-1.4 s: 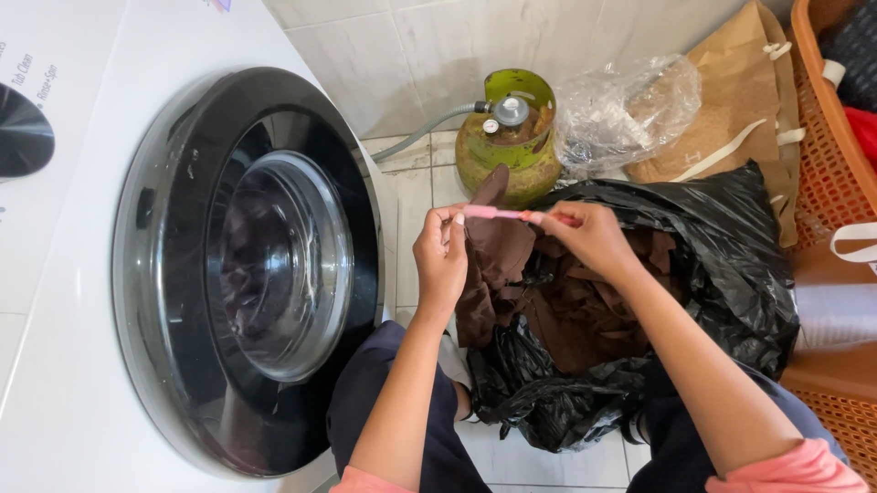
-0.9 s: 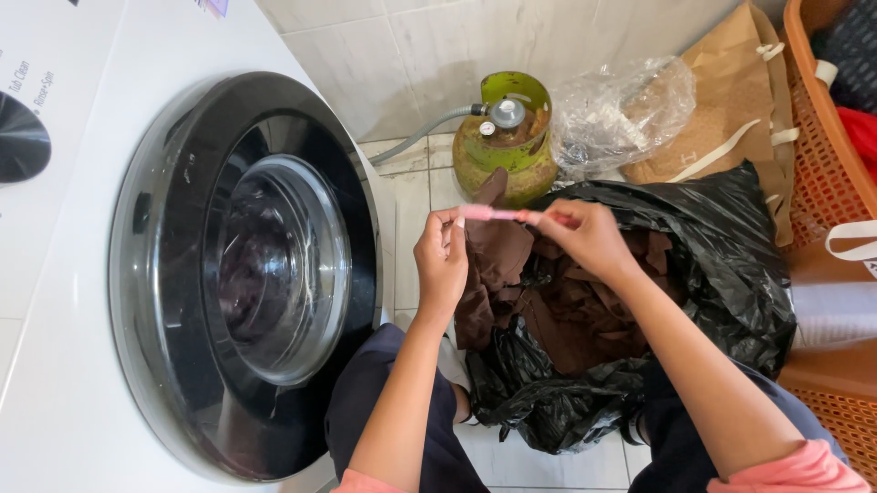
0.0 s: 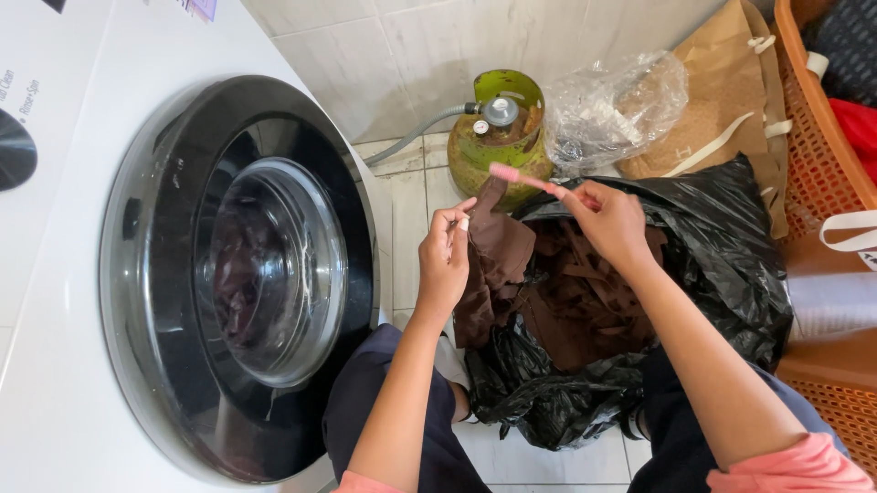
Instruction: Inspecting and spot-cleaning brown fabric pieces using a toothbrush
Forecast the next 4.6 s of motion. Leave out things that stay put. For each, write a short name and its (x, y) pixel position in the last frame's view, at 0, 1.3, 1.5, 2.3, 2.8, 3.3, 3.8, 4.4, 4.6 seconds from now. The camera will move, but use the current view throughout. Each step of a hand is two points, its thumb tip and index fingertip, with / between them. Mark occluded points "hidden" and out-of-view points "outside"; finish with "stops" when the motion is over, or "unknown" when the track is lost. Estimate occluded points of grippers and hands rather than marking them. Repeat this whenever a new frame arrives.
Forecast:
pink and orange toothbrush: (547, 188) (531, 143) (513, 164) (517, 180) (511, 179) (530, 171) (524, 172) (534, 177) (525, 180)
brown fabric piece: (492, 257) (503, 272) (499, 270) (498, 264) (497, 270) (498, 269) (496, 268) stops
left hand: (462, 221)/(469, 221) (482, 233)/(487, 235) (469, 229)/(473, 230) (475, 230)/(475, 223) (473, 224)/(478, 226) (486, 223)/(489, 230) (488, 224)/(491, 226) (482, 224)/(481, 222) (478, 225)/(478, 223)
right hand: (560, 199)/(571, 209) (504, 183)/(511, 164) (491, 205)/(503, 211) (494, 228)/(494, 226) (492, 231)/(490, 229) (500, 223)/(499, 219) (495, 224)/(495, 222) (495, 225)/(497, 215) (493, 230)/(496, 228)

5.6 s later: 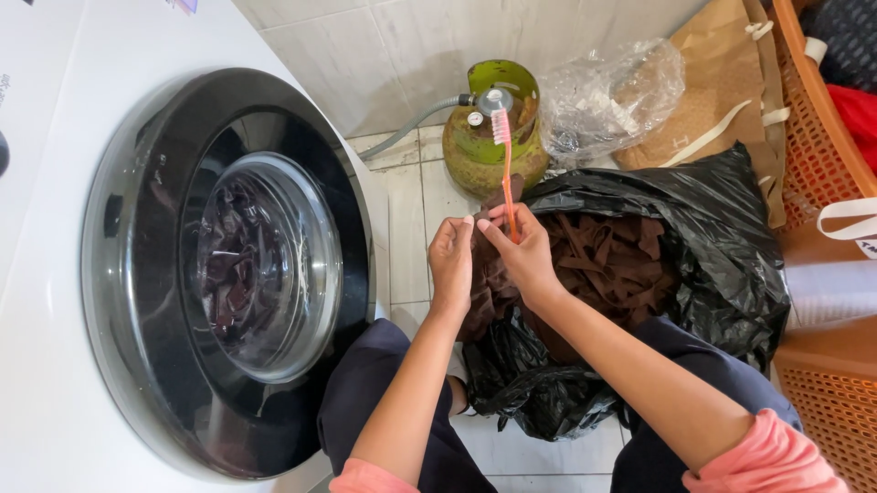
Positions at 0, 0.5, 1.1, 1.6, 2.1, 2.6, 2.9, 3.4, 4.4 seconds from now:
pink and orange toothbrush: (507, 178) (514, 166) (518, 196) (506, 209) (539, 171) (509, 195) (503, 171) (470, 196) (505, 218)
left hand: (470, 219)/(477, 230) (488, 223)/(485, 215) (461, 222)/(455, 209) (464, 220)/(459, 201) (470, 225)/(458, 197) (468, 226)/(455, 197) (475, 229)/(468, 198) (492, 242)/(487, 212) (455, 222)/(457, 215)
right hand: (481, 226)/(489, 218) (499, 212)/(490, 211) (532, 203)/(545, 205) (519, 213)/(531, 211) (551, 184)/(563, 191) (524, 205)/(537, 209) (509, 216)/(516, 197) (491, 220)/(489, 208) (521, 226)/(534, 235)

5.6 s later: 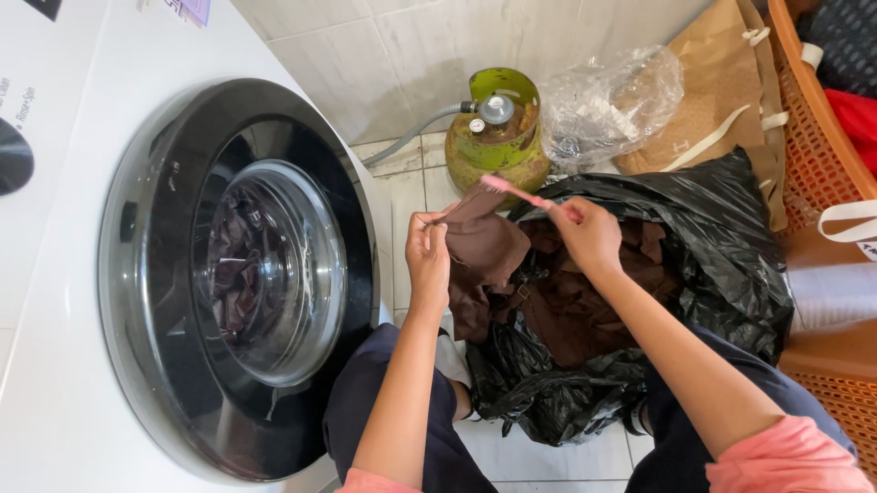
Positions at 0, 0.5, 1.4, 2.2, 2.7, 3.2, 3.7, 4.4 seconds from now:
pink and orange toothbrush: (533, 200) (537, 169) (504, 177) (502, 187) (532, 214) (532, 228) (508, 195) (530, 180)
brown fabric piece: (484, 255) (487, 252) (488, 257) (489, 263) (490, 253) (490, 255) (493, 264) (501, 267)
left hand: (444, 220)/(448, 215) (447, 220)/(449, 217) (475, 223)/(476, 222) (482, 235)/(478, 229) (475, 233)/(474, 227) (471, 233)/(471, 223) (482, 237)/(482, 226) (489, 241)/(490, 228)
right hand: (546, 212)/(559, 221) (546, 202)/(552, 213) (491, 214)/(487, 215) (492, 223)/(489, 221) (513, 240)/(516, 247) (524, 262)/(523, 265) (493, 235)/(500, 234) (502, 222)/(501, 230)

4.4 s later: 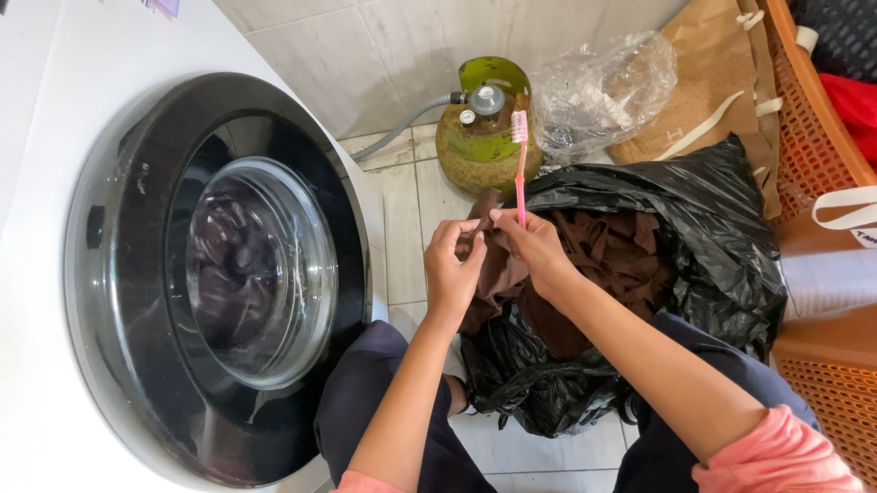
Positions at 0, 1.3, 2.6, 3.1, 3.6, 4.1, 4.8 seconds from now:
pink and orange toothbrush: (521, 174) (524, 172) (523, 195) (516, 208) (533, 167) (502, 178) (486, 185)
left hand: (480, 237)/(481, 224) (483, 230)/(475, 224) (457, 238)/(438, 206) (465, 241)/(448, 204) (467, 239)/(451, 204) (483, 229)/(482, 214) (465, 223)/(470, 224)
right hand: (494, 217)/(493, 226) (485, 222)/(486, 213) (539, 200)/(556, 199) (528, 209)/(547, 204) (548, 174)/(566, 184) (498, 219)/(496, 223) (497, 210)/(494, 215)

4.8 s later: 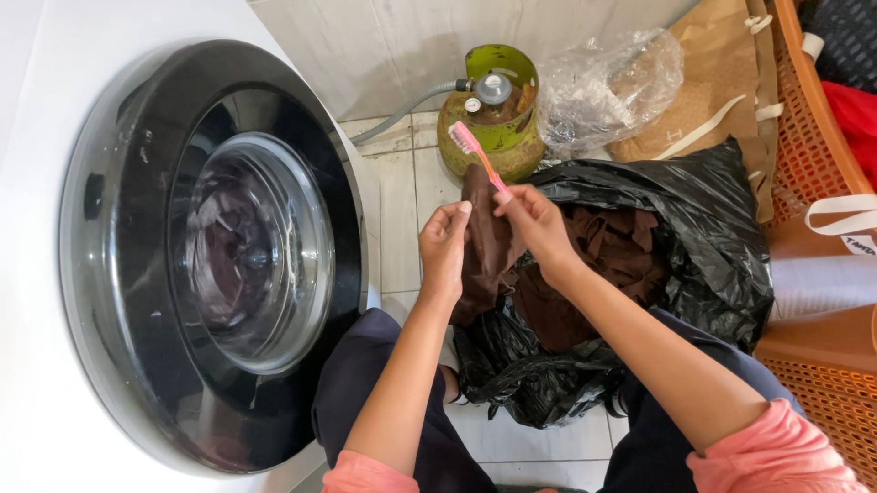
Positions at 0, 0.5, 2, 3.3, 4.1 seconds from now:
pink and orange toothbrush: (489, 170) (514, 195) (521, 176) (552, 222) (552, 218)
brown fabric piece: (485, 245) (480, 242) (487, 242) (518, 269) (520, 269)
left hand: (466, 208)/(471, 209) (452, 209)/(456, 209) (462, 203)/(468, 209) (510, 232)/(512, 238) (508, 233)/(513, 238)
right hand: (499, 196)/(496, 201) (538, 204)/(543, 198) (550, 207)/(536, 189) (553, 216)/(575, 208) (553, 211)/(576, 203)

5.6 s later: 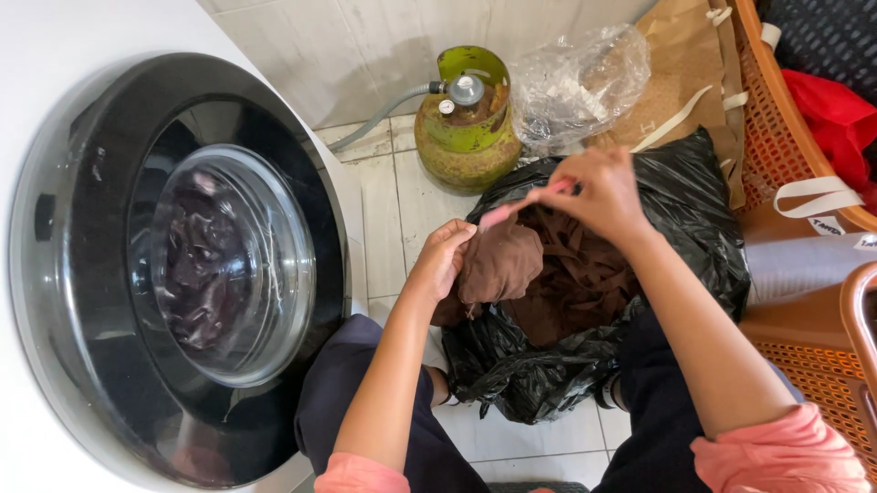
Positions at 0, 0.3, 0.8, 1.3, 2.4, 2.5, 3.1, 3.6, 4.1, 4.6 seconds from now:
pink and orange toothbrush: (528, 201) (520, 210) (519, 209) (492, 204) (483, 206) (470, 224) (512, 192) (515, 191) (513, 186) (516, 178)
brown fabric piece: (497, 263) (497, 263) (496, 264) (471, 244) (466, 244) (462, 244) (498, 249) (492, 250) (487, 245) (491, 240)
left hand: (475, 229)/(475, 231) (472, 230)/(476, 233) (471, 231)/(474, 234) (432, 210)/(433, 213) (433, 204)/(434, 213) (428, 202)/(428, 211) (491, 226)/(493, 233) (480, 216)/(482, 214) (465, 210)/(468, 207) (482, 221)/(487, 222)
right hand: (534, 193)/(555, 188) (524, 203)/(547, 197) (520, 204)/(543, 197) (511, 214)/(509, 209) (499, 220)/(490, 209) (487, 236)/(482, 231) (502, 208)/(500, 217) (498, 208)/(497, 215) (496, 204)/(493, 209) (497, 194)/(494, 202)

